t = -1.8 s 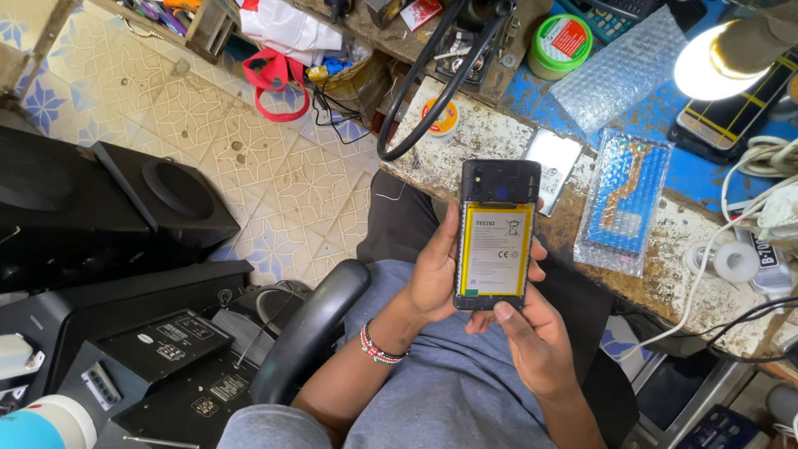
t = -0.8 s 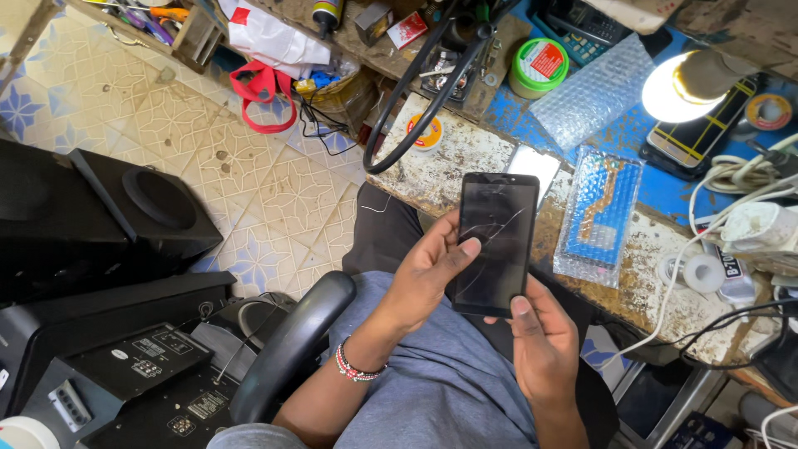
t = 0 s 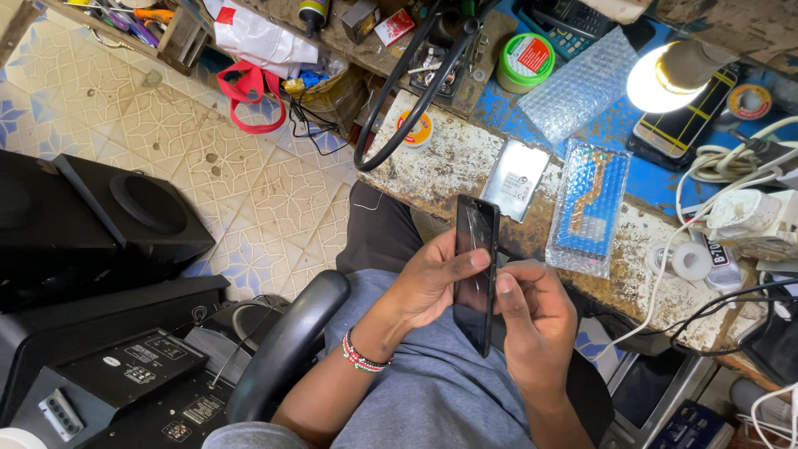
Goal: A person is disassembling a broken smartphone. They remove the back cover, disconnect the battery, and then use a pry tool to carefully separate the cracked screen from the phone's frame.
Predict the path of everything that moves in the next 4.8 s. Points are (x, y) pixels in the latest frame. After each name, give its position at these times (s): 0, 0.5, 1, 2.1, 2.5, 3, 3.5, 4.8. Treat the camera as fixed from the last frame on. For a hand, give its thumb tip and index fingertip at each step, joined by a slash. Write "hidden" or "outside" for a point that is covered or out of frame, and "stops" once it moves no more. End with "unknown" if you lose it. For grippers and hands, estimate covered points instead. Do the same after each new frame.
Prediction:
black smartphone with cracked screen: (476, 274) (481, 285) (482, 287) (485, 295) (479, 277) (487, 253) (452, 252) (409, 267)
silver metal plate: (515, 180) (515, 180) (515, 180) (515, 180) (515, 180) (515, 180) (515, 180) (513, 197)
black plastic motherboard cover: hidden hidden hidden hidden hidden hidden (453, 201) (417, 220)
left hand: (486, 266)/(490, 257) (486, 276)/(485, 272) (489, 284)/(493, 277) (488, 284)/(507, 275) (492, 275)/(485, 266) (426, 224)/(487, 218) (439, 225)/(486, 250) (394, 237)/(450, 246)
right hand: (506, 287)/(501, 285) (504, 297)/(502, 303) (504, 303)/(503, 309) (506, 310)/(505, 310) (513, 296)/(503, 298) (520, 297)/(520, 272) (472, 312)/(463, 280) (510, 244)/(517, 214)

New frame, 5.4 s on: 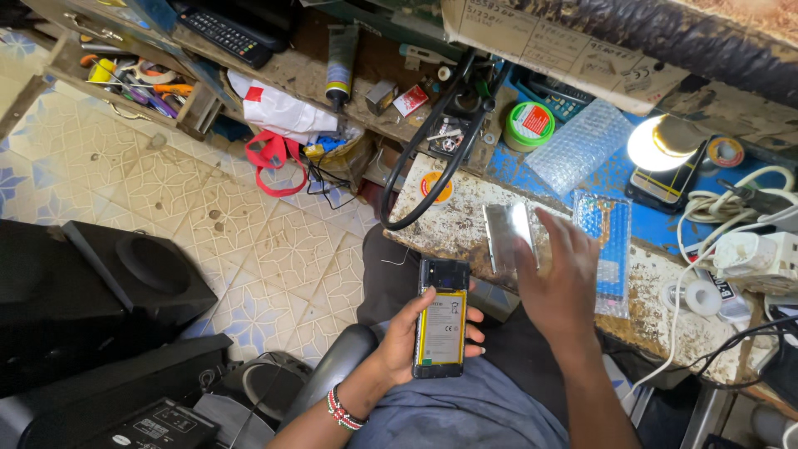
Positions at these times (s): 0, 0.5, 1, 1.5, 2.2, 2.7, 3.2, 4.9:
black smartphone with cracked screen: (441, 319) (441, 317) (485, 325) (496, 329) (489, 329) (488, 303) (483, 318) (460, 319)
green-handled screwdriver: hidden (537, 130) (549, 328) (570, 330) (559, 250) stops
black plastic motherboard cover: (444, 274) (447, 273) (486, 285) (499, 290) (488, 287) (483, 261) (479, 272) (456, 270)
narrow black plastic cover strip: (438, 370) (434, 369) (484, 378) (491, 383) (488, 384) (497, 359) (496, 378) (467, 373)
left hand: (433, 297)/(475, 294) (420, 291)/(477, 297) (453, 281)/(527, 303) (465, 286)/(540, 308) (452, 283)/(530, 302) (444, 265)/(523, 273) (448, 278)/(511, 286) (437, 279)/(488, 285)
right hand: (519, 249)/(538, 220) (556, 156)/(559, 137) (571, 345)/(574, 332) (602, 339)/(599, 330) (559, 302)/(556, 265) outside outside (768, 401)/(745, 369)

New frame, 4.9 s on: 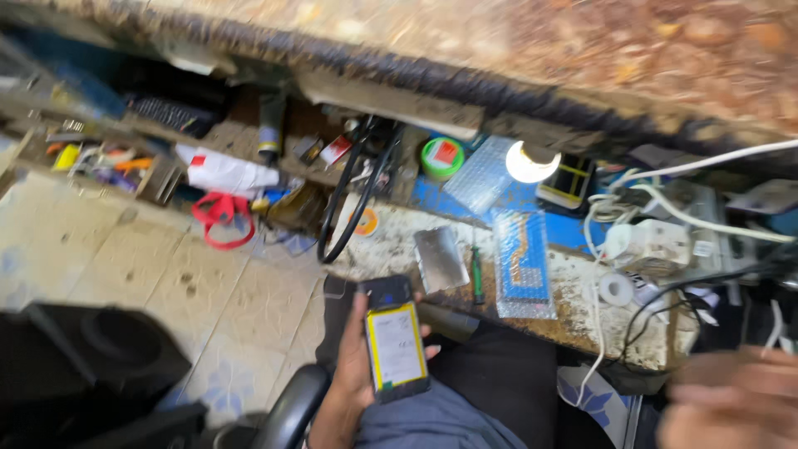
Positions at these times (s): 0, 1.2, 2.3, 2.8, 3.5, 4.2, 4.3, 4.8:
black smartphone with cracked screen: (393, 339) (424, 352) (429, 364) (423, 365) (421, 372) (418, 354) (419, 342) (416, 347)
small metal pry tool: hidden (452, 321) (469, 360) (469, 372) (468, 372) hidden hidden hidden
black plastic motherboard cover: (385, 293) (420, 305) (438, 359) (431, 360) (427, 353) (423, 346) (420, 329) (418, 316)
left hand: (366, 303)/(419, 304) (440, 346)/(439, 334) (456, 392)/(423, 356) (450, 399)/(421, 363) (445, 392)/(415, 363) (442, 387)/(416, 349) (446, 372)/(417, 350) (428, 351)/(418, 325)
right hand: (693, 387)/(672, 359) (463, 341)/(459, 325) (481, 373)/(473, 356) (487, 374)/(476, 368) (479, 375)/(471, 366) (491, 352)/(486, 330) (494, 332)/(478, 316) (430, 345)/(445, 307)

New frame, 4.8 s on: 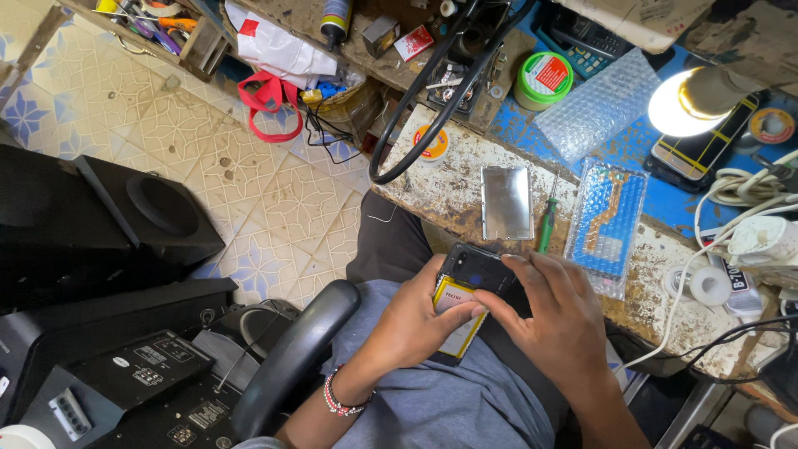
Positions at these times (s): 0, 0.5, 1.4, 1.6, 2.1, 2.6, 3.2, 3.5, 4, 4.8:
black smartphone with cracked screen: (466, 302) (458, 302) (444, 285) (438, 257) (429, 229) (432, 236) (431, 240) (432, 240) (434, 237) (439, 231)
small metal pry tool: hidden hidden (533, 233) (482, 322) (502, 311) (472, 321) (474, 320) (474, 320) (473, 316) hidden
black plastic motherboard cover: (480, 271) (474, 267) (512, 196) stops
narrow black plastic cover strip: hidden hidden (426, 344) (433, 316) (433, 301) (440, 311) (444, 312) (445, 311) (445, 307) (438, 300)
left hand: (482, 311)/(472, 277) (471, 305)/(467, 279) (446, 285)/(450, 258) (434, 250)/(443, 227) (446, 276)/(461, 247) (448, 283)/(469, 265) (453, 288)/(471, 267) (454, 287)/(472, 268) (456, 281)/(470, 261) (431, 248)/(468, 237)
right hand: (480, 302)/(511, 266) (475, 296)/(505, 265) (511, 251)/(525, 247) (472, 331)/(460, 318) (505, 333)/(505, 320) (479, 338)/(482, 320) (482, 337)/(485, 321) (482, 339)/(486, 322) (482, 330)/(483, 316) (469, 325)/(476, 292)

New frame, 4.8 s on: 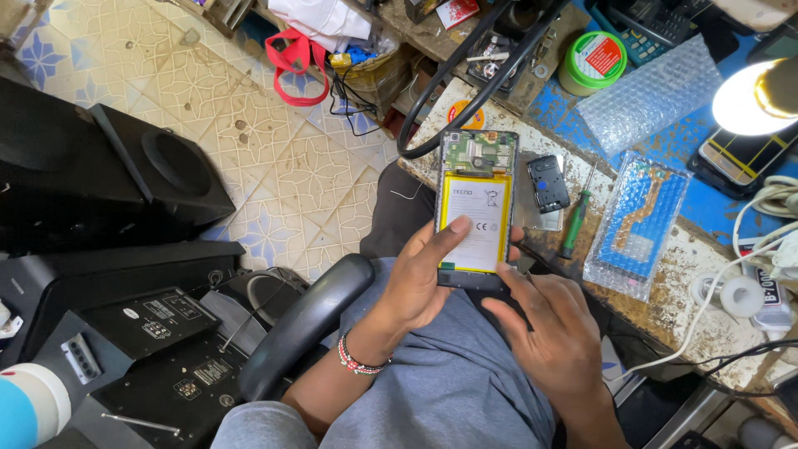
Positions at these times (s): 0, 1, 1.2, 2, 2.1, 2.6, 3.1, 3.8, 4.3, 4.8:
black smartphone with cracked screen: (475, 211) (467, 214) (470, 215) (491, 230) (479, 241) (478, 259) (506, 287) (501, 303) (510, 308) (520, 298)
small metal pry tool: hidden hidden hidden (528, 312) (529, 319) (561, 312) (509, 276) (519, 292) (602, 306) (530, 305)
narrow black plastic cover strip: (473, 281) (558, 188) (557, 181) stops
left hand: (467, 227)/(502, 220) (419, 215)/(494, 218) (421, 217)/(498, 222) (430, 212)/(516, 218) (424, 204)/(516, 219) (478, 254)/(525, 261) (506, 287)/(526, 293) (487, 307)/(484, 286) (510, 295)/(531, 336) (522, 318)/(530, 331)
right hand: (493, 310)/(506, 277) (558, 210)/(575, 203) (557, 210)/(574, 203) (507, 315)/(498, 323) (506, 321)/(498, 334) (542, 315)/(529, 308) (515, 288)/(518, 280) (524, 297)/(535, 291) (594, 324)/(620, 319) (556, 316)/(549, 308)

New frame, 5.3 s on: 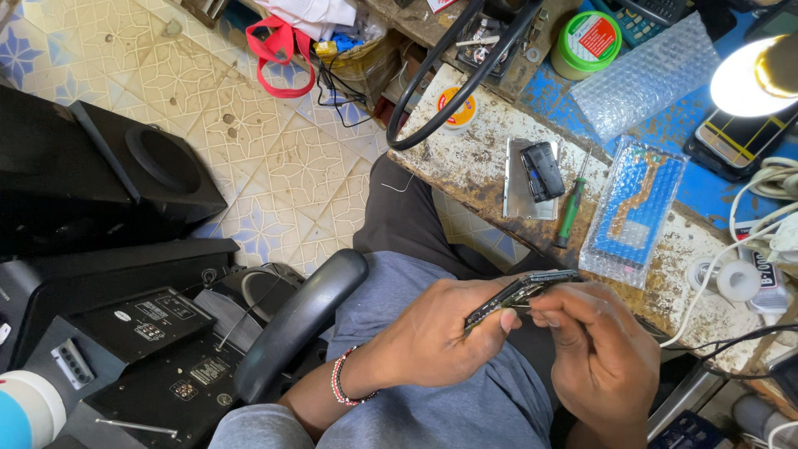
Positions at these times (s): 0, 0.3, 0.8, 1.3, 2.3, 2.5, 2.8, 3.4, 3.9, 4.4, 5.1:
black smartphone with cracked screen: (514, 296) (513, 295) (511, 293) (505, 300) (508, 280) (508, 282) (506, 284) (497, 304) (504, 303) (500, 302) (486, 297)
left hand: (518, 322)/(527, 326) (517, 321)/(529, 322) (517, 320)/(524, 322) (506, 312)/(502, 323) (513, 328)/(529, 243) (511, 335)/(534, 250) (509, 332)/(535, 301) (492, 309)/(522, 309) (486, 294)/(517, 317) (496, 286)/(513, 305) (506, 289)/(514, 304)
right hand: (550, 313)/(539, 304) (550, 313)/(538, 305) (547, 309)/(533, 303) (544, 323)/(560, 318) (515, 298)/(519, 294) (516, 296)/(520, 291) (519, 298)/(521, 291) (512, 313)/(532, 297) (509, 306)/(523, 296) (524, 311)/(531, 300) (531, 299)/(537, 282)

